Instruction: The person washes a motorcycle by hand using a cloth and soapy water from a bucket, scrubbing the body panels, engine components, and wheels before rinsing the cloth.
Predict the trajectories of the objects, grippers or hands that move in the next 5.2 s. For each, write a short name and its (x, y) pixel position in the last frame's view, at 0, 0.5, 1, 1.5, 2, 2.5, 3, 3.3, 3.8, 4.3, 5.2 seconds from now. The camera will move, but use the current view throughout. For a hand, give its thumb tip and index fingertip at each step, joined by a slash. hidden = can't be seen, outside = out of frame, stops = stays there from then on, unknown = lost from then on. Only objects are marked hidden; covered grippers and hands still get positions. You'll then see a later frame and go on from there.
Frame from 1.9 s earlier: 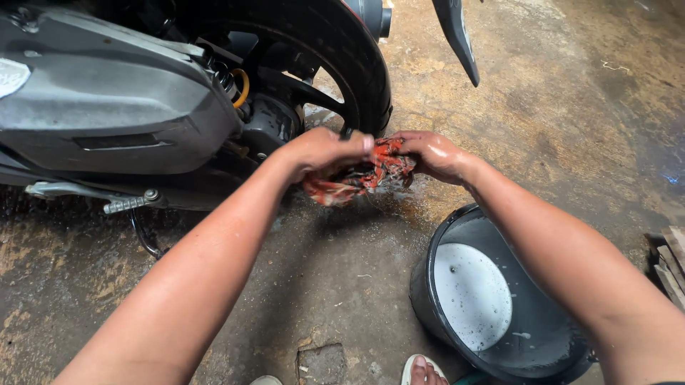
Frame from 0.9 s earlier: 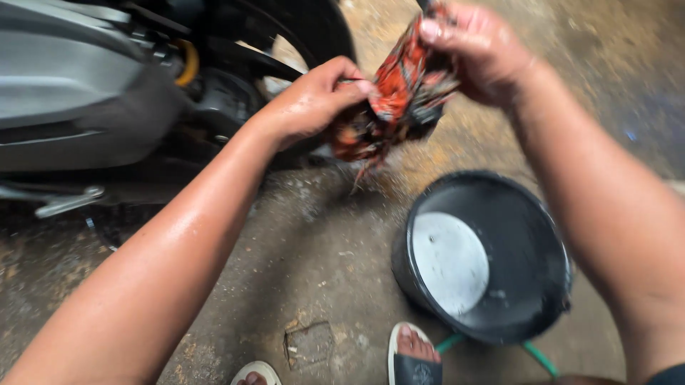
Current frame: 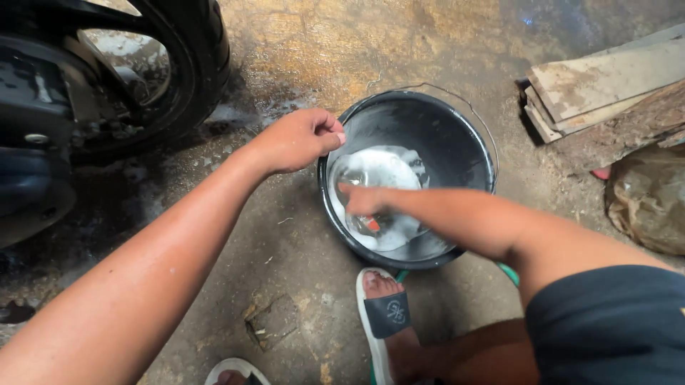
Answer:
orange patterned cloth: (366, 221) (417, 129) (398, 125) (374, 83) outside outside outside outside outside outside outside
black motorcycle rear wheel: (107, 59) (107, 59) (107, 59) (107, 59) (55, 14) (63, 9) (60, 14) (61, 13) (59, 10) (48, 19) (47, 17)
left hand: (344, 137)/(341, 136) (369, 124)/(362, 117) (383, 91)/(388, 90) (210, 46)/(200, 37) outside outside outside outside (73, 3)/outside outside outside
right hand: (351, 211)/(345, 178) (412, 115)/(386, 109) (405, 84)/(387, 74) (373, 83)/(374, 73) outside outside outside (98, 10)/outside (87, 5)/outside (104, 24)/outside outside

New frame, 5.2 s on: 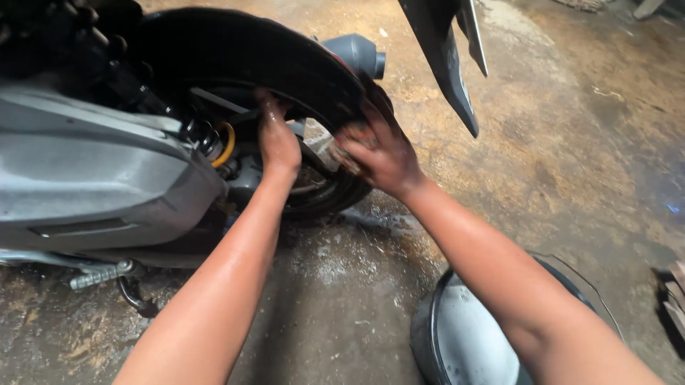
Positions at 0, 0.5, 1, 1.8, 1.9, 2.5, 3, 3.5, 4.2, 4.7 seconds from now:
orange patterned cloth: (353, 147) (357, 174) (340, 155) (254, 95) (260, 101) (332, 150) (316, 134) (283, 97) (341, 176) (339, 157)
black motorcycle rear wheel: (273, 120) (273, 132) (262, 121) (251, 115) (259, 122) (261, 123) (274, 130) (264, 122) (280, 139) (286, 120)
left hand: (262, 99)/(277, 83) (299, 128)/(302, 115) (262, 113)/(238, 98) (246, 105)/(267, 92) (254, 108)/(279, 101) (277, 120)/(276, 109) (219, 94)/(228, 82) (225, 89)/(252, 72) (247, 112)/(272, 95) (273, 120)/(299, 120)
right hand: (341, 155)/(339, 139) (345, 180)/(343, 163) (332, 164)/(325, 147) (273, 111)/(260, 85) (275, 114)/(263, 91) (327, 159)/(312, 138) (313, 142)/(307, 123) (287, 109)/(275, 75) (337, 183)/(324, 161) (338, 171)/(326, 147)

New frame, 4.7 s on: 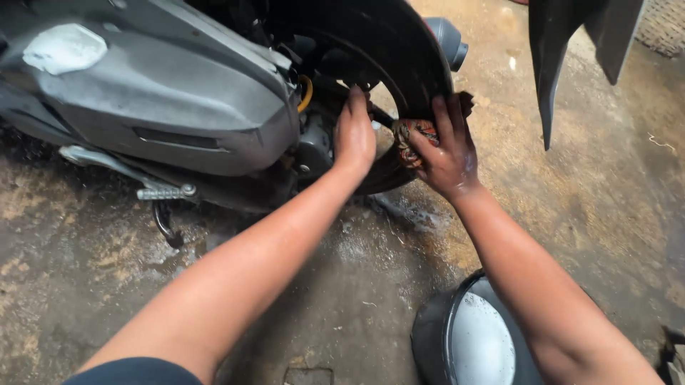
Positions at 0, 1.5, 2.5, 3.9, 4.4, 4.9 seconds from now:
orange patterned cloth: (413, 142) (445, 174) (411, 209) (459, 260) (511, 211) (383, 177)
black plastic bucket: (492, 337) (492, 337) (521, 261) (488, 210) (495, 208) (497, 217)
black motorcycle rear wheel: (353, 96) (373, 106) stops
left hand: (353, 92)/(371, 99) (458, 159)/(444, 155) (435, 204)/(427, 206) (473, 259)/(468, 257) (521, 196)/(518, 199) (367, 165)/(366, 164)
right hand: (405, 155)/(405, 129) (432, 200)/(457, 151) (561, 204)/(560, 196) (471, 176)/(464, 164) (474, 177)/(455, 166) (466, 173)/(451, 145)

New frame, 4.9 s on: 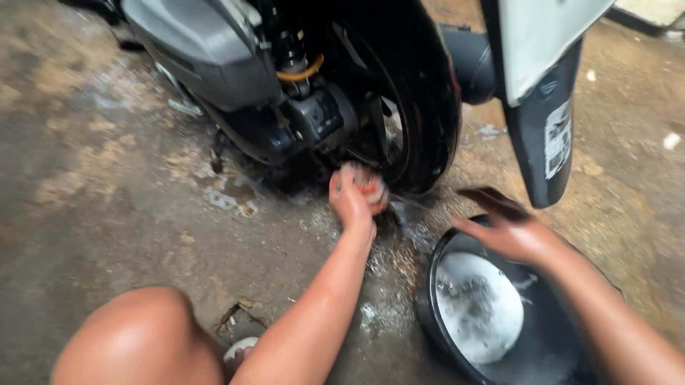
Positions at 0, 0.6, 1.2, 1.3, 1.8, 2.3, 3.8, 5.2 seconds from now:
orange patterned cloth: (366, 189) (377, 153) (394, 156) (392, 172) (379, 180) (372, 186) (361, 181) (369, 185)
black motorcycle rear wheel: (385, 102) (385, 102) (389, 108) (396, 105) (414, 105) (415, 110) stops
left hand: (351, 171)/(355, 171) (369, 141)/(384, 136) (397, 160)/(394, 147) (397, 173)/(397, 164) (399, 188)/(392, 171) (386, 174)/(387, 169) (380, 172)/(379, 167) (388, 172)/(387, 168)
right hand: (456, 224)/(459, 188) (397, 106)/(422, 83) (409, 82)/(423, 59) (424, 91)/(436, 71) (471, 125)/(464, 127) (480, 128)/(470, 111) (481, 135)/(459, 125) (497, 107)/(470, 101)

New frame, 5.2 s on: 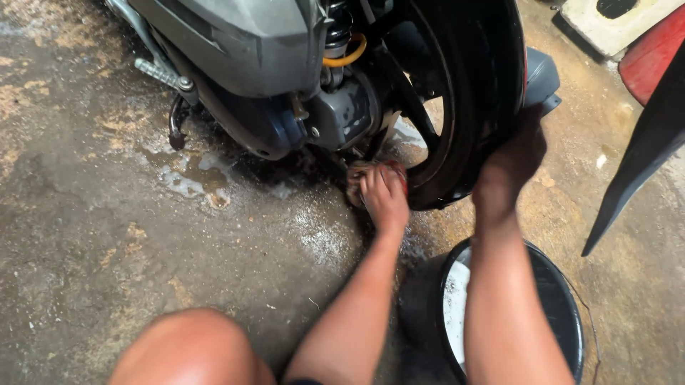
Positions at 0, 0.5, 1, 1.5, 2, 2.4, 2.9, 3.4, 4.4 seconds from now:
orange patterned cloth: (372, 179) (374, 174) (391, 162) (395, 163) (409, 152) (410, 134) (409, 141) (432, 98) (384, 180)
black motorcycle rear wheel: (433, 102) (420, 91) (420, 67) (422, 74) (430, 51) (413, 66) (417, 66) (420, 61) (412, 70)
left hand: (399, 167)/(393, 161) (401, 150)/(399, 143) (409, 158)/(403, 151) (415, 169)/(408, 158) (424, 142)/(430, 142) (442, 126)/(422, 112) (433, 138)/(430, 126) (449, 99)/(446, 85) (416, 147)/(412, 138)
right hand: (543, 116)/(510, 103) (517, 119)/(498, 115) (513, 130)/(493, 117) (515, 151)/(493, 139) (534, 107)/(508, 106) (500, 154)/(481, 144) (522, 135)/(496, 125) (473, 162)/(487, 158) (511, 150)/(488, 140)

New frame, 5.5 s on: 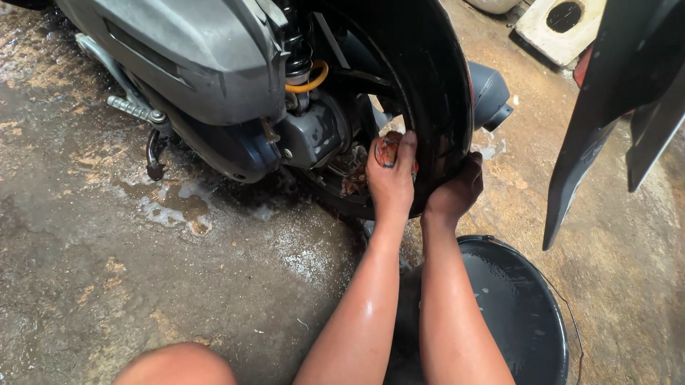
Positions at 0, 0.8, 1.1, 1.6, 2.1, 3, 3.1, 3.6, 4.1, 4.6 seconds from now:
orange patterned cloth: (383, 158) (382, 151) (375, 173) (381, 191) (392, 167) (356, 187) (364, 187) (364, 181) (373, 183) hidden
black motorcycle rear wheel: (387, 107) (382, 100) (379, 96) (386, 96) (384, 93) (387, 85) (391, 96) (387, 96) (399, 105) (394, 96)
left hand: (409, 135)/(405, 147) (394, 127)/(408, 140) (380, 163)/(372, 155) (375, 182)/(379, 173) (397, 167)/(380, 159) (379, 178)/(370, 171) (389, 172)/(382, 167) (388, 177)/(377, 170) (391, 184)/(381, 176) (398, 159)/(410, 145)
right hand: (478, 158)/(456, 146) (440, 199)/(422, 185) (503, 101)/(471, 101) (493, 143)/(466, 143) (451, 178)/(442, 175) (478, 155)/(459, 144) (490, 142)/(465, 134) (463, 178)/(445, 161) (503, 121)/(475, 107) (487, 155)/(461, 147)

